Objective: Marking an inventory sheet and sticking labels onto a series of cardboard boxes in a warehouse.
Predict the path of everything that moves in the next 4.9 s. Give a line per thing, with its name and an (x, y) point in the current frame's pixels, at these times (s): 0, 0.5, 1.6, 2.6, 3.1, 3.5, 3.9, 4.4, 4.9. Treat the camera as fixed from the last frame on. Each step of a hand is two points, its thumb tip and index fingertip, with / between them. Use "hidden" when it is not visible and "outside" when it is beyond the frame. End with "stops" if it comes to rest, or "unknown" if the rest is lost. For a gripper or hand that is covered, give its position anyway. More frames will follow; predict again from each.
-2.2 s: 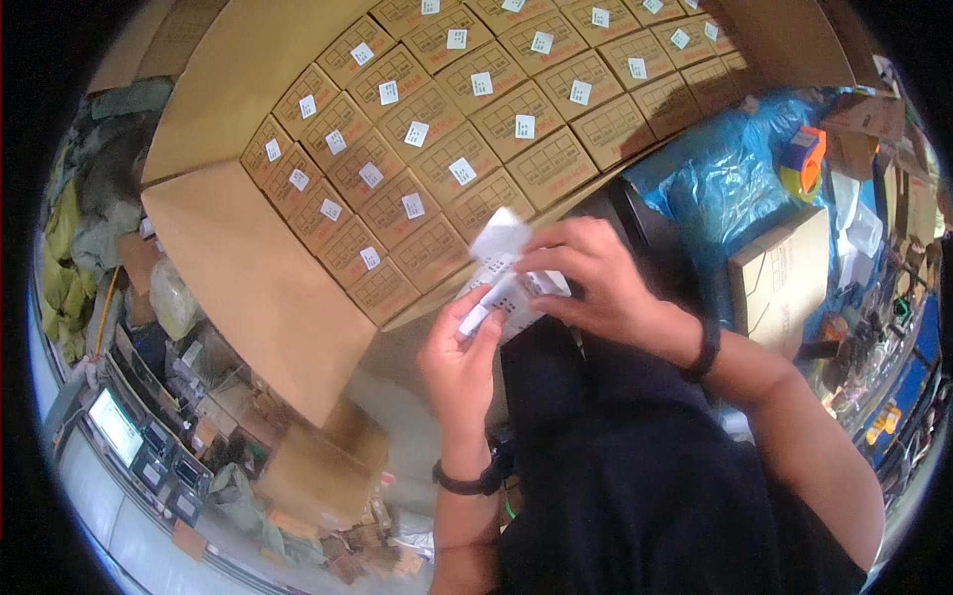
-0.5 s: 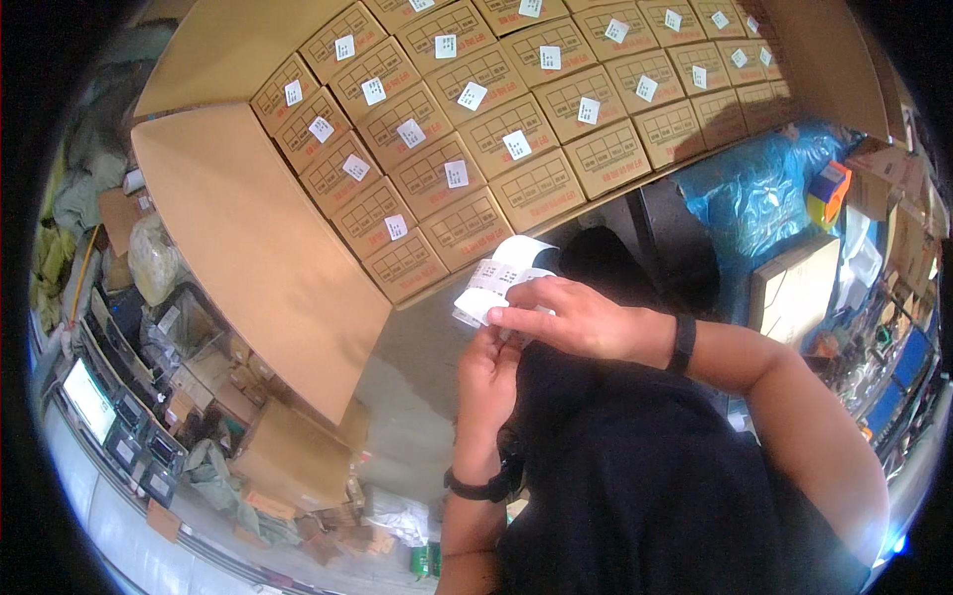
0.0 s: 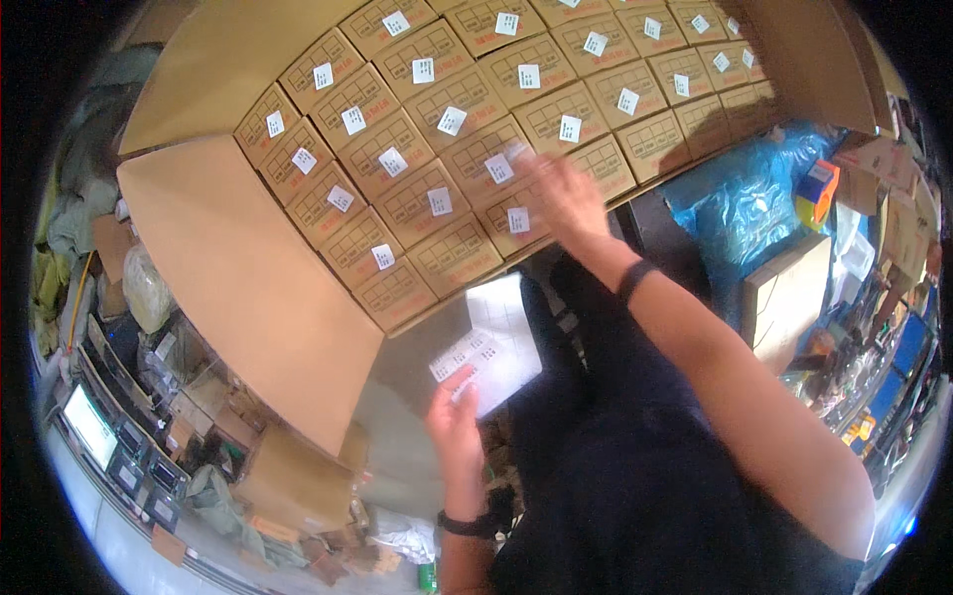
white label backing sheet: (491, 345) (505, 346) (437, 339) (410, 351) (472, 410) (448, 314) (604, 168) (740, 172) (722, 165)
small white printed label: (517, 152) (591, 189) stops
left hand: (471, 388)/(467, 368) (517, 397)/(507, 367) (457, 358)/(443, 344) (445, 376)/(435, 362) (482, 432)/(458, 406) (398, 290)/(369, 267) (621, 234)/(580, 186) (733, 201)/(715, 191) (722, 202)/(706, 188)
right hand: (538, 201)/(535, 150) (494, 233)/(490, 231) (483, 339)/(465, 334) (468, 351)/(458, 350) (416, 289)/(412, 274) (523, 352)/(511, 334) (667, 223)/(652, 166) (767, 191)/(766, 175) (754, 192)/(762, 176)

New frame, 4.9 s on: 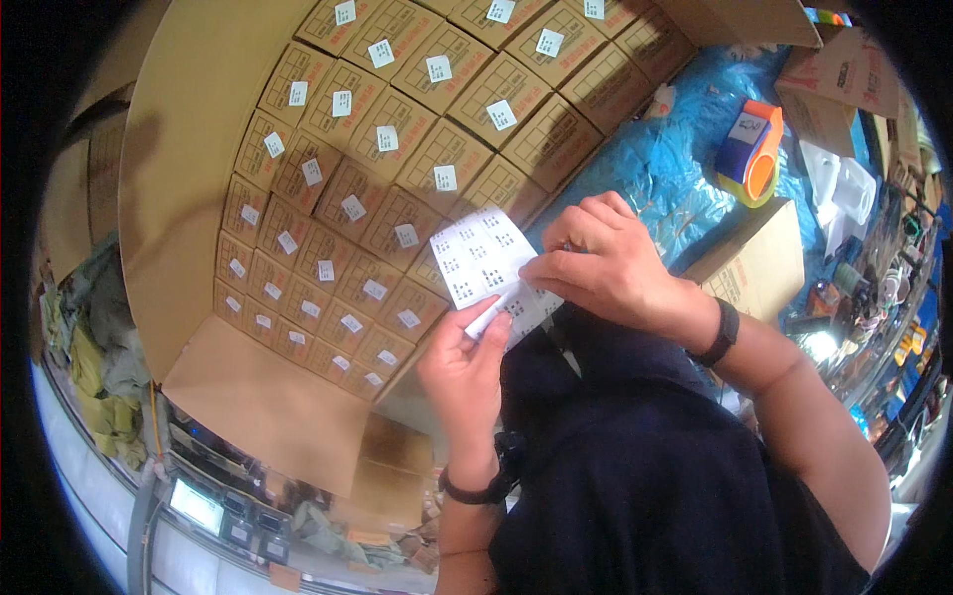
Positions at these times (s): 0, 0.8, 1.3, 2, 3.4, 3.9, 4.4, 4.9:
white label backing sheet: (494, 274) (458, 326) (456, 326) (459, 336) (472, 349) (468, 332) (488, 271) (557, 239)
small white printed label: hidden hidden hidden hidden (554, 72) (596, 83) (600, 91) (600, 91)
left hand: (502, 317)/(492, 298) (466, 343)/(457, 323) (478, 354)/(458, 328) (474, 361)/(464, 339) (475, 396)/(479, 383) (467, 357)/(437, 329) (491, 315)/(433, 269) (561, 295)/(462, 229)
right hand: (552, 282)/(545, 271) (538, 339)/(508, 328) (507, 342)/(457, 336) (499, 350)/(459, 352) (548, 147)/(545, 89) (582, 94)/(601, 54) (532, 281)/(501, 244) (580, 194)/(574, 126)

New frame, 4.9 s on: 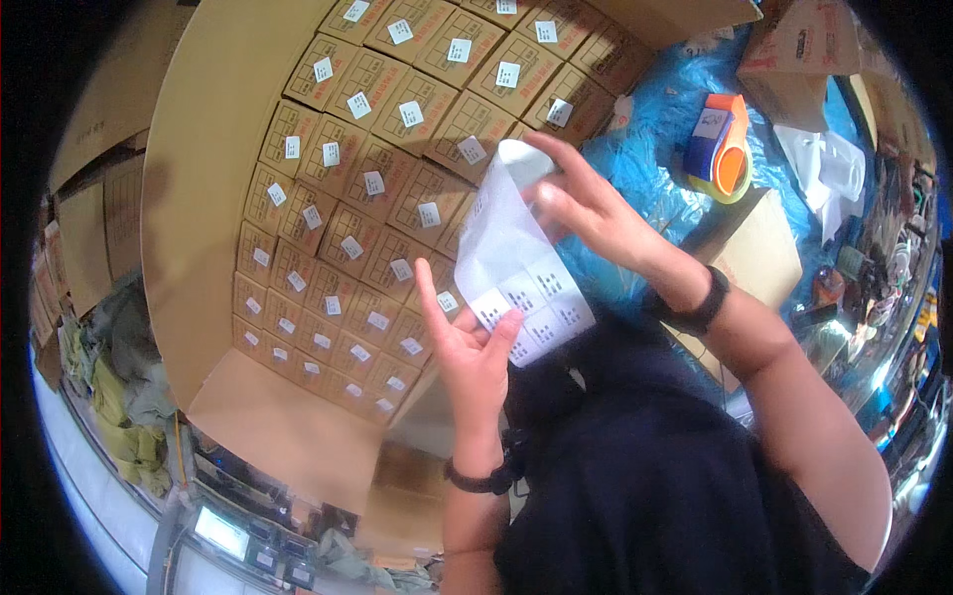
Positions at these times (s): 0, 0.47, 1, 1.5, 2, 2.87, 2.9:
white label backing sheet: (515, 260) (504, 260) (498, 268) (475, 385) (440, 362) hidden hidden
left hand: (523, 312)/(434, 261) (525, 301)/(515, 275) (488, 290)/(471, 262) (475, 397)/(444, 374) (458, 421)/(423, 399) (385, 395)/(337, 391) (390, 398)/(342, 394)
right hand: (531, 217)/(522, 155) (562, 277)/(544, 258) (577, 205)/(575, 192) (596, 67)/(597, 33) (576, 50)/(583, 43) (580, 68)/(583, 63) (580, 66)/(584, 58)

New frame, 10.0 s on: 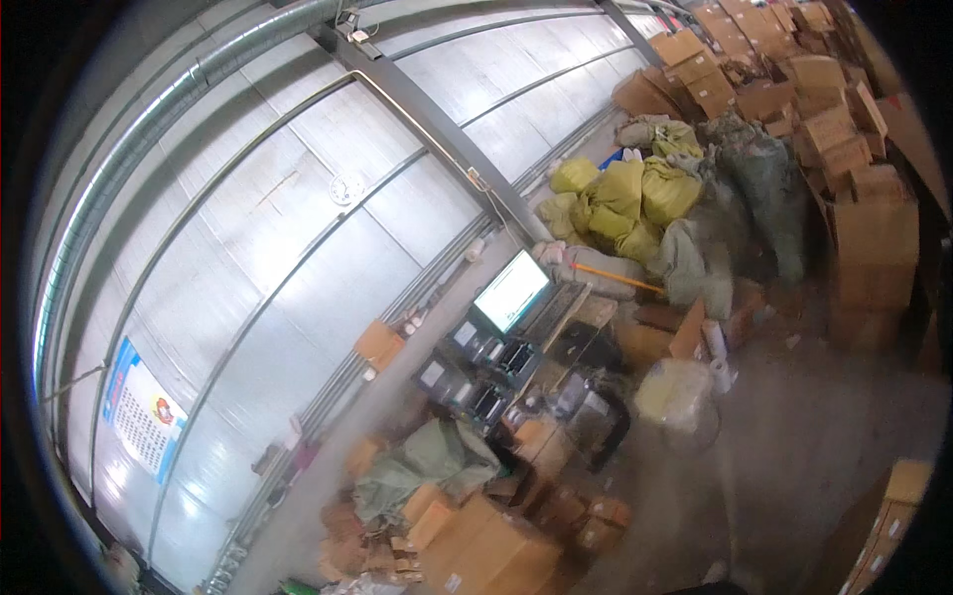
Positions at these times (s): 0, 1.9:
right hand: (761, 557)/(764, 549) (813, 506)/(806, 512)

